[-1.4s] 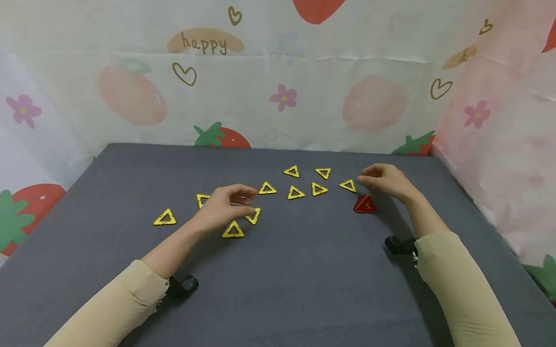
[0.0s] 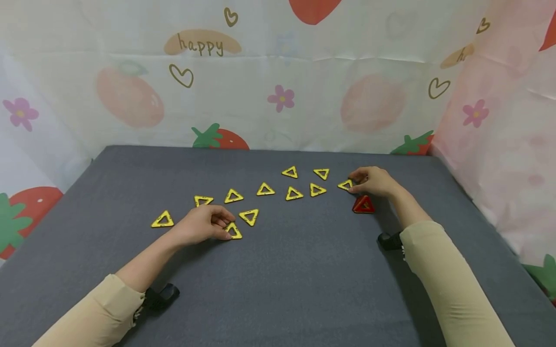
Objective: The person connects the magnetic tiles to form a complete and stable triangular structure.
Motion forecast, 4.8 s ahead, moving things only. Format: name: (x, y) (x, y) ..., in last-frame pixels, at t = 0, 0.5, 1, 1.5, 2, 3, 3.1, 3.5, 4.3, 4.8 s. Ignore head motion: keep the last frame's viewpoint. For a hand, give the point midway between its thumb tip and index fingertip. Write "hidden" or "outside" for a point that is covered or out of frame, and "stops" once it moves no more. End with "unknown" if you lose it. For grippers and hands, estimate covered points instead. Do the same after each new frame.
yellow and red triangular magnetic tile: (347, 186) (347, 186) (348, 185) (345, 172) (308, 192) (271, 261) stops
right hand: (340, 183) (341, 183) (341, 183) (338, 167) (305, 186) (268, 249) (268, 249) (267, 250) (270, 254) (270, 254)

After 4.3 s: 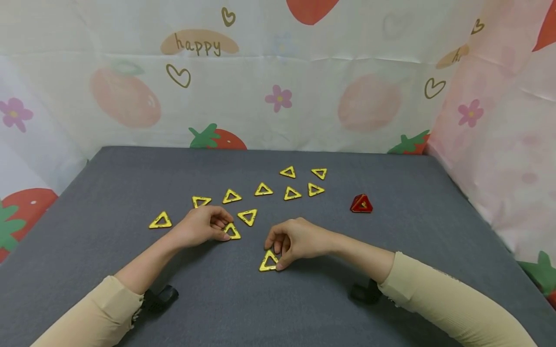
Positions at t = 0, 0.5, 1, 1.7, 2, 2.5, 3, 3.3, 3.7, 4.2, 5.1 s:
yellow and red triangular magnetic tile: (231, 232) (231, 233) (244, 241) (255, 254) (257, 255) (259, 255) (262, 257) stops
left hand: (233, 226) (232, 225) (245, 233) (257, 245) (258, 247) (260, 249) (262, 253) stops
right hand: (269, 254) (269, 254) (269, 255) (269, 254) (269, 255) (270, 254) (271, 253) (271, 252) (271, 252) (276, 231) (302, 177)

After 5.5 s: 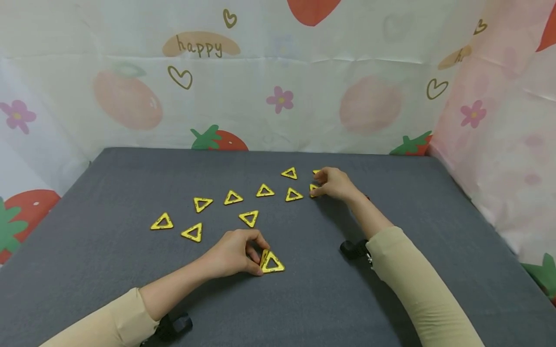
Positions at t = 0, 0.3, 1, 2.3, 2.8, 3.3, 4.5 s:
yellow and red triangular magnetic tile: (316, 191) (316, 191) (317, 190) (312, 196) (299, 214) (289, 236) (282, 254)
right hand: (307, 184) (307, 186) (307, 188) (306, 190) (294, 208) (284, 229) (279, 249)

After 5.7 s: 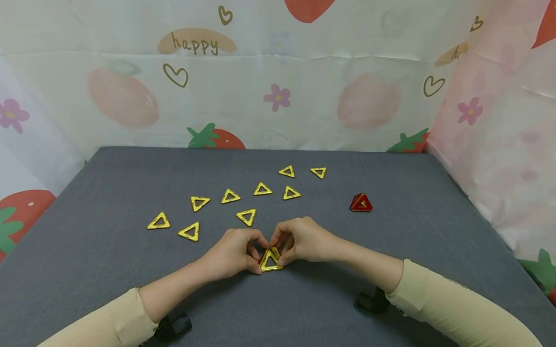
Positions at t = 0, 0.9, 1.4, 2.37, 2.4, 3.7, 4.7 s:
right hand: (271, 250) (271, 252) (271, 252) (272, 251) (272, 251) (280, 227) (285, 186)

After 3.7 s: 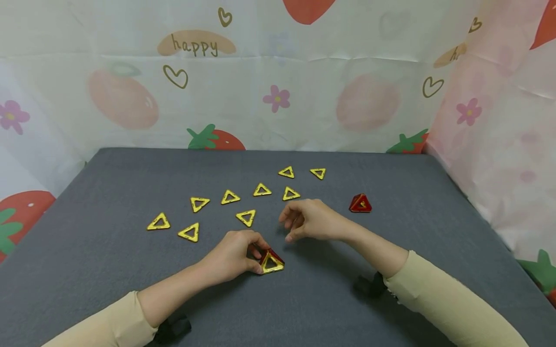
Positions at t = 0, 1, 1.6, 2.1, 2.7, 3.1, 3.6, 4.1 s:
yellow and red triangular magnetic tile: (290, 195) (290, 195) (290, 194) (290, 194) (294, 194) (295, 192) (293, 194) (290, 207)
right hand: (280, 228) (284, 186) (284, 189) (284, 190) (288, 189) (288, 190) (289, 194) (286, 206)

